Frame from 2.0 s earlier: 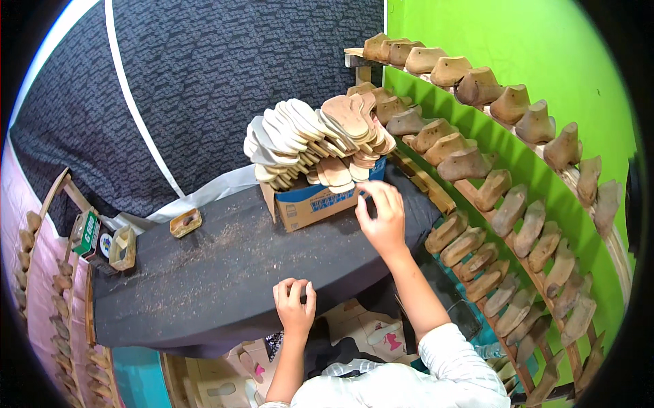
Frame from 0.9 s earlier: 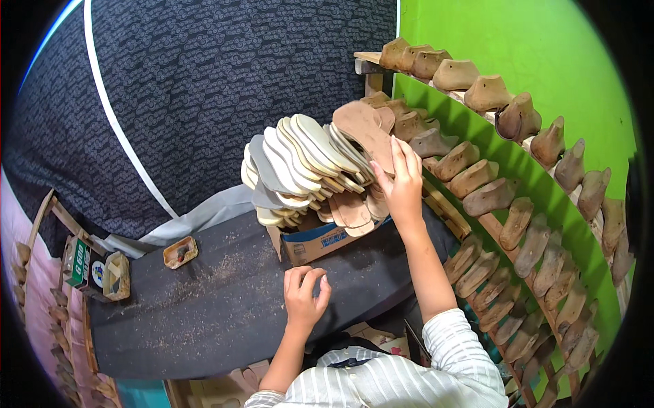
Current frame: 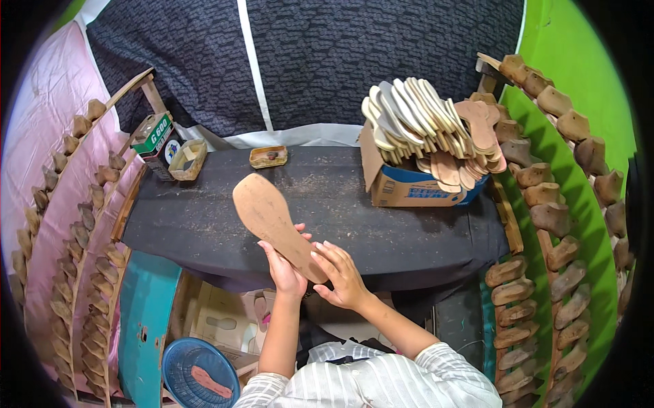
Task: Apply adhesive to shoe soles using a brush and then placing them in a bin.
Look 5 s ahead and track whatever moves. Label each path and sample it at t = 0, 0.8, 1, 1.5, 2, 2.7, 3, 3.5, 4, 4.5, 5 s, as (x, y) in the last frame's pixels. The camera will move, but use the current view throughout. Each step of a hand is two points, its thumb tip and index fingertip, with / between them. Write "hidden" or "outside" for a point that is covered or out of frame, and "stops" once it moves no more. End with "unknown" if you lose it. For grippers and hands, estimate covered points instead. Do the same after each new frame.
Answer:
brown shoe sole: (276, 224) (226, 174) (225, 177) (234, 180) (231, 180) stops
glue brush with red-tipped handle: (272, 157) (272, 157) (272, 157) (275, 157) (266, 151) (218, 164) (215, 165) (229, 151) (227, 155) (219, 170) (229, 157)
left hand: (258, 243)/(289, 222) (217, 190)/(244, 184) (218, 188)/(242, 188) (227, 191)/(250, 191) (225, 192)/(248, 192) (220, 195)/(245, 190) stops
right hand: (311, 287)/(312, 252) (243, 225)/(243, 198) (268, 193)/(277, 169) (279, 165)/(280, 155) (274, 162)/(272, 149) (227, 181)/(223, 166) (227, 182)/(219, 168) (241, 172)/(233, 155) (243, 173)/(233, 159) (232, 186)/(226, 171) (238, 175)/(232, 161)

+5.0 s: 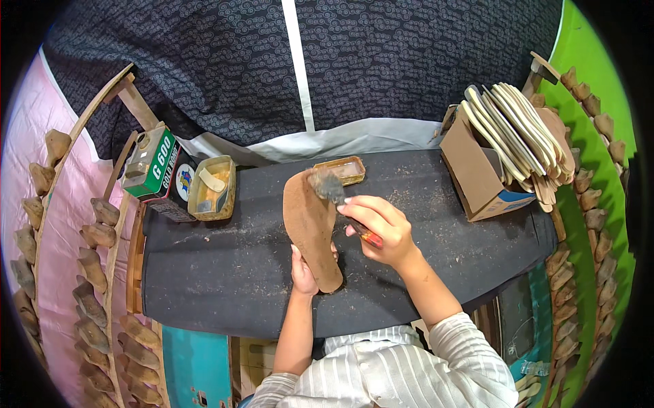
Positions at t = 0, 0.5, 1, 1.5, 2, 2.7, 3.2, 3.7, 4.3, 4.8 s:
brown shoe sole: (312, 230) (313, 231) (312, 231) (304, 230) (302, 226) (304, 227) (300, 228) (301, 227) (293, 227) (291, 229)
glue brush with red-tipped handle: (346, 209) (348, 211) (355, 206) (344, 227) (332, 247) (315, 238) (317, 259) (328, 261) (322, 269) (326, 276)
left hand: (288, 244)/(326, 235) (289, 245)/(327, 235) (288, 245)/(326, 237) (283, 245)/(320, 235) (281, 243)/(310, 230) (284, 246)/(308, 236) (285, 248)/(309, 235) (283, 243)/(312, 232) (276, 243)/(308, 232) (274, 243)/(307, 232)
right hand: (348, 226)/(344, 210) (354, 224)/(347, 209) (358, 219)/(357, 206) (350, 241)/(345, 227) (343, 261)/(331, 247) (324, 254)/(315, 239) (329, 273)/(314, 259) (337, 275)/(323, 261) (334, 285)/(320, 273) (338, 285)/(324, 276)

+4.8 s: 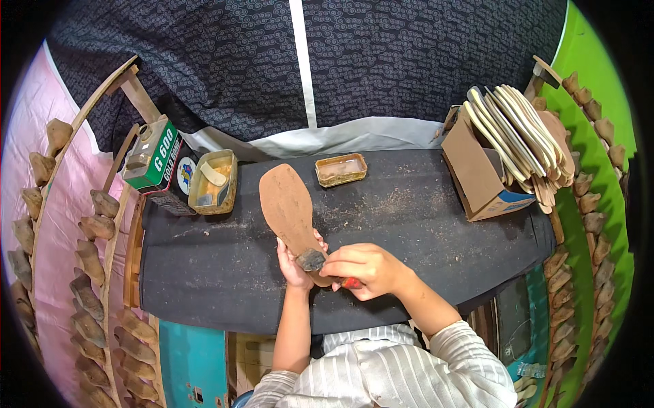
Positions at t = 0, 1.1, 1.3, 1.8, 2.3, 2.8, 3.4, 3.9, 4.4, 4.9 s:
brown shoe sole: (293, 223) (295, 222) (297, 222) (295, 221) (289, 220) (283, 222) (280, 225) (278, 227) (275, 232) (273, 231)
glue brush with red-tipped handle: (329, 270) (351, 168) (352, 168) (354, 172) (323, 258) (325, 269) (336, 283) (342, 261) (336, 291) (340, 290)
left hand: (276, 238)/(309, 227) (275, 236)/(307, 224) (275, 236)/(308, 224) (274, 237)/(305, 223) (269, 237)/(298, 223) (264, 237)/(292, 222) (260, 240)/(290, 224) (257, 241)/(281, 223) (256, 242)/(285, 227) (254, 244)/(278, 226)
right hand: (340, 280)/(326, 270) (355, 176)/(351, 166) (355, 173)/(351, 165) (365, 179)/(358, 166) (338, 272)/(324, 259) (338, 284)/(326, 272) (349, 299)/(336, 289) (348, 280)/(340, 267) (347, 304)/(335, 295) (350, 303)/(340, 294)

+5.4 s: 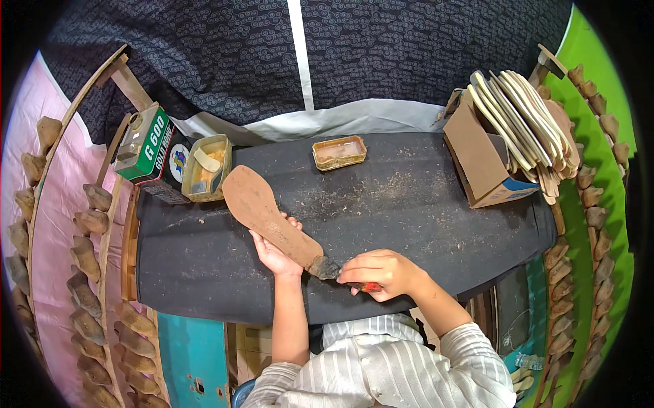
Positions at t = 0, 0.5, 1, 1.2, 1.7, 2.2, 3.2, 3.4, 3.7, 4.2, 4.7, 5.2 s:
brown shoe sole: (268, 218) (265, 219) (264, 218) (271, 217) (292, 213) (294, 212) (304, 213) (306, 212) (303, 213) (278, 214) (281, 214) (296, 212)
glue brush with red-tipped handle: (344, 275) (340, 279) (348, 270) (354, 249) (334, 249) (344, 253) (339, 255) (352, 236) (351, 223) (350, 276) (347, 257) (354, 251)
left hand: (248, 231)/(272, 211) (246, 232)/(269, 212) (246, 233)/(270, 213) (250, 231)/(276, 211) (268, 223)/(294, 207) (270, 221)/(300, 207) (279, 222)/(309, 211) (281, 222)/(312, 213) (278, 222)/(310, 213) (256, 226)/(287, 210) (258, 226)/(289, 211) (269, 224)/(299, 212)
right hand: (355, 287)/(344, 279) (358, 290)/(343, 282) (360, 284)/(348, 275) (363, 265)/(353, 254) (345, 265)/(336, 254) (355, 269)/(343, 255) (350, 268)/(339, 255) (363, 252)/(352, 236) (357, 240)/(351, 226) (362, 281)/(349, 274) (359, 267)/(348, 256) (362, 264)/(355, 253)

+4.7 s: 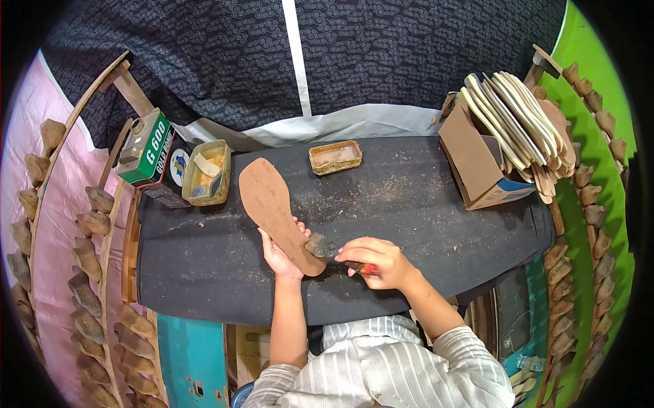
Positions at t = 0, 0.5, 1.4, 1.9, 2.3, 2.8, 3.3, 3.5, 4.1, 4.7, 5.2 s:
brown shoe sole: (278, 217) (293, 216) (314, 220) (306, 219) (317, 222) (324, 224) (301, 217) (292, 217) (285, 217) (296, 218) (293, 216)
glue brush with red-tipped handle: (341, 258) (348, 253) (369, 204) (355, 246) (353, 195) (360, 201) (327, 254) (331, 277) (330, 280) (325, 246) (331, 265)
left hand: (256, 229)/(285, 214) (266, 227)/(296, 215) (287, 227)/(319, 220) (282, 226)/(311, 215) (292, 229)/(324, 224) (294, 229)/(326, 224) (278, 228)/(307, 218) (271, 228)/(300, 216) (265, 228)/(295, 215) (273, 228)/(297, 214) (272, 227)/(302, 217)
right hand: (354, 268)/(342, 258) (356, 265)/(349, 254) (374, 218)/(370, 203) (367, 254)/(358, 242) (359, 214)/(353, 196) (365, 222)/(360, 203) (337, 269)/(327, 256) (339, 286)/(326, 277) (346, 289)/(329, 279) (336, 265)/(324, 252) (340, 280)/(330, 268)

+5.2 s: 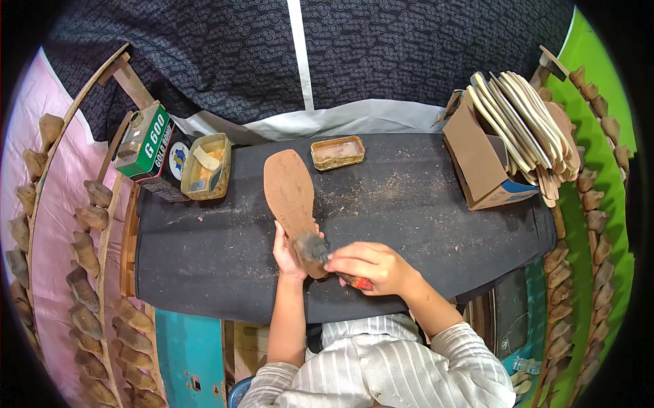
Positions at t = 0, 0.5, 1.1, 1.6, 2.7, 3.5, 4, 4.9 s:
brown shoe sole: (294, 211) (295, 213) (291, 213) (287, 213) (308, 215) (286, 211) (289, 212) (313, 220)
glue brush with red-tipped handle: (332, 263) (329, 267) (346, 270) (352, 279) (337, 225) (362, 150) (356, 156) (355, 156)
left hand: (272, 222)/(303, 212) (273, 222)/(303, 212) (269, 222)/(300, 211) (266, 223)/(297, 211) (280, 223)/(315, 214) (263, 223)/(295, 212) (267, 223)/(298, 212) (293, 235)/(296, 218)
right hand: (341, 279)/(330, 267) (348, 282)/(328, 273) (357, 286)/(344, 275) (362, 292)/(348, 282) (349, 248)/(336, 233) (367, 156)/(361, 145) (361, 162)/(355, 152) (331, 229)/(326, 215)

